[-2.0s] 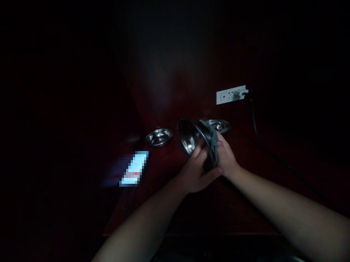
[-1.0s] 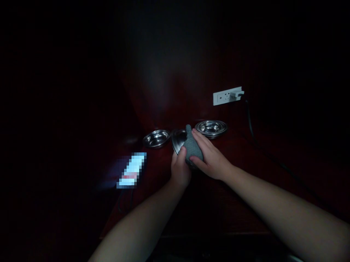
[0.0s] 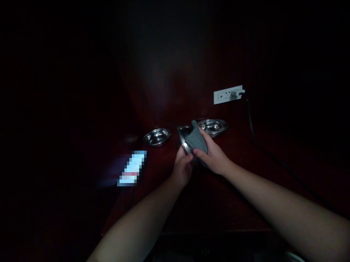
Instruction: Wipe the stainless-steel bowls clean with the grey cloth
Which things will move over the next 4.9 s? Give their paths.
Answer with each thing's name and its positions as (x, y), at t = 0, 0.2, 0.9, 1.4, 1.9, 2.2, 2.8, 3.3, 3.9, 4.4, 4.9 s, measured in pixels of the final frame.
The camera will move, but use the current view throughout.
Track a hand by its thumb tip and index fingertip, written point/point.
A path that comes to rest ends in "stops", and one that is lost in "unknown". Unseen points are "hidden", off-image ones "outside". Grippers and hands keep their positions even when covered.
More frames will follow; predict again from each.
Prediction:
large stainless-steel bowl: (188, 141) (191, 142) (194, 140) (189, 140) (186, 136) (187, 136) (191, 140) (191, 139) (192, 136) (193, 137) (189, 131)
grey cloth: (197, 140) (200, 139) (209, 142) (203, 136) (199, 139) (200, 139) (206, 134) (205, 134) (203, 135) (205, 134) (197, 137)
left hand: (192, 154)/(194, 139) (197, 156)/(199, 140) (211, 165)/(216, 155) (206, 158)/(211, 141) (198, 151)/(204, 139) (197, 150)/(204, 140) (209, 163)/(211, 145) (210, 165)/(210, 149) (206, 159)/(207, 147) (210, 162)/(211, 143) (193, 146)/(198, 136)
right hand: (193, 151)/(197, 127) (197, 145)/(198, 126) (213, 131)/(199, 131) (205, 138)/(198, 127) (198, 149)/(198, 128) (198, 148)/(199, 127) (206, 141)/(202, 129) (204, 142)/(203, 127) (201, 143)/(204, 124) (205, 141)/(203, 125) (195, 150)/(199, 124)

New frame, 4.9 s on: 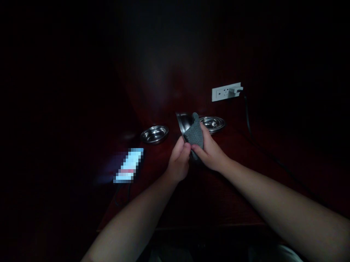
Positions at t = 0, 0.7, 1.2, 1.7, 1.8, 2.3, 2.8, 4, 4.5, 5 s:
large stainless-steel bowl: (186, 128) (180, 131) (177, 127) (194, 126) (196, 127) (198, 133) (195, 132) (195, 138) (199, 142) (192, 141)
grey cloth: (195, 134) (191, 137) (188, 135) (204, 151) (205, 150) (209, 145) (209, 131) (210, 121) (205, 122) (194, 125)
left hand: (190, 142)/(195, 133) (190, 140)/(185, 128) (187, 139)/(184, 128) (200, 154)/(203, 153) (201, 155)/(203, 155) (204, 159)/(206, 146) (192, 146)/(202, 147) (186, 145)/(190, 150) (198, 152)/(198, 150) (203, 154)/(199, 136)
right hand: (192, 147)/(197, 121) (189, 152)/(193, 124) (193, 148)/(192, 124) (200, 137)/(198, 137) (204, 134)/(200, 136) (208, 128)/(201, 127) (211, 129)/(210, 119) (215, 126)/(205, 121) (211, 133)/(202, 119) (200, 143)/(190, 127)

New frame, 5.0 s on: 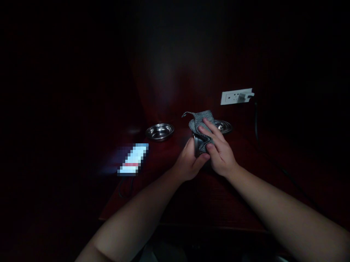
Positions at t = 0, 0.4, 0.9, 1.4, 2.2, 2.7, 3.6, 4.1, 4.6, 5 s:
large stainless-steel bowl: (199, 141) (199, 140) (193, 136) (183, 133) (197, 132) (207, 140) (204, 140) (199, 143) (196, 145) (192, 143)
grey cloth: (204, 126) (204, 126) (200, 127) (188, 133) (206, 140) (218, 127) (216, 125) (202, 123) (198, 127) (191, 131)
left hand: (210, 156)/(207, 137) (212, 164)/(213, 137) (209, 159)/(210, 134) (185, 146)/(195, 131) (192, 152)/(205, 143) (194, 150)/(198, 162) (193, 150)/(202, 160) (192, 146)/(203, 146) (203, 152)/(207, 142) (191, 143)/(194, 132)
right hand: (208, 145)/(200, 127) (210, 142)/(202, 125) (205, 144)/(200, 124) (197, 155)/(187, 139) (211, 133)/(201, 131) (223, 128)/(215, 127) (222, 131)/(212, 123) (212, 140)/(201, 128) (208, 143)/(196, 133) (202, 148)/(191, 138)

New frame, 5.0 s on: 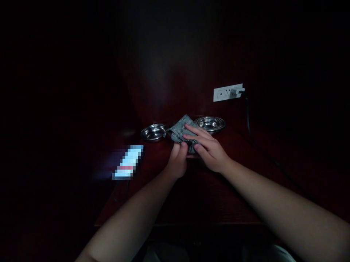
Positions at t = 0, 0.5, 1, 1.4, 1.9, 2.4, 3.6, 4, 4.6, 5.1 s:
large stainless-steel bowl: (185, 141) (174, 134) (187, 131) (195, 136) (194, 137) (190, 139) (184, 135) (187, 136) (194, 136) (194, 138)
grey cloth: (183, 130) (185, 128) (201, 128) (208, 124) (208, 123) (196, 120) (196, 127) (199, 131) (206, 130) (204, 123)
left hand: (184, 142)/(187, 131) (176, 136)/(176, 125) (187, 144)/(192, 135) (187, 144)/(194, 150) (181, 142)/(191, 149) (181, 142)/(190, 147) (170, 138)/(180, 143) (175, 141)/(186, 144) (182, 145)/(190, 151) (184, 147)/(190, 153)
right hand: (195, 146)/(183, 137) (195, 144)/(184, 133) (208, 128)/(199, 131) (213, 124)/(207, 127) (213, 125)/(204, 122) (204, 135)/(196, 123) (198, 137)/(198, 120) (200, 132)/(198, 125) (209, 126)/(203, 124) (212, 125)/(203, 121)

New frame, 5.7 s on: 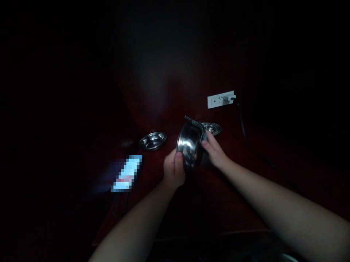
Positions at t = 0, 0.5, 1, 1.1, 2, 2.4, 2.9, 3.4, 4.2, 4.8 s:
large stainless-steel bowl: (190, 144) (193, 146) (195, 149) (195, 150) (159, 138) (183, 134) (192, 142) (187, 146) (184, 155) (179, 148)
grey cloth: (201, 130) (207, 126) (208, 126) (206, 129) (184, 142) (204, 131) (209, 123) (200, 128) (181, 140) (181, 143)
left hand: (180, 153)/(189, 157) (181, 153)/(188, 161) (187, 154)/(196, 160) (188, 154)/(196, 160) (165, 142)/(164, 134) (179, 146)/(187, 143) (179, 147)/(183, 159) (178, 147)/(184, 158) (176, 146)/(185, 147) (173, 144)/(179, 141)
right hand: (202, 140)/(198, 129) (209, 133)/(201, 133) (211, 136)/(202, 133) (207, 140)/(199, 133) (189, 154)/(181, 145) (207, 133)/(201, 133) (209, 131)/(203, 128) (201, 140)/(196, 128) (192, 157)/(182, 139) (190, 160)/(180, 143)

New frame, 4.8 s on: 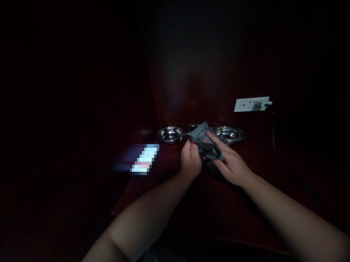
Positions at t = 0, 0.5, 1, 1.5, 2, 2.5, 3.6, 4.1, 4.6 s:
large stainless-steel bowl: (201, 146) (200, 145) (200, 143) (201, 141) (203, 145) (205, 146) (216, 164) (219, 167) (217, 168)
grey cloth: (205, 141) (206, 142) (206, 142) (220, 134) (213, 133) (218, 133) (215, 141) (216, 143) (213, 147)
right hand: (212, 160)/(205, 141) (212, 161)/(205, 142) (212, 155)/(205, 140) (220, 144)/(214, 136) (216, 152)/(213, 133) (220, 147)/(215, 133) (218, 146)/(215, 145) (218, 147)/(216, 148) (217, 154)/(212, 152)

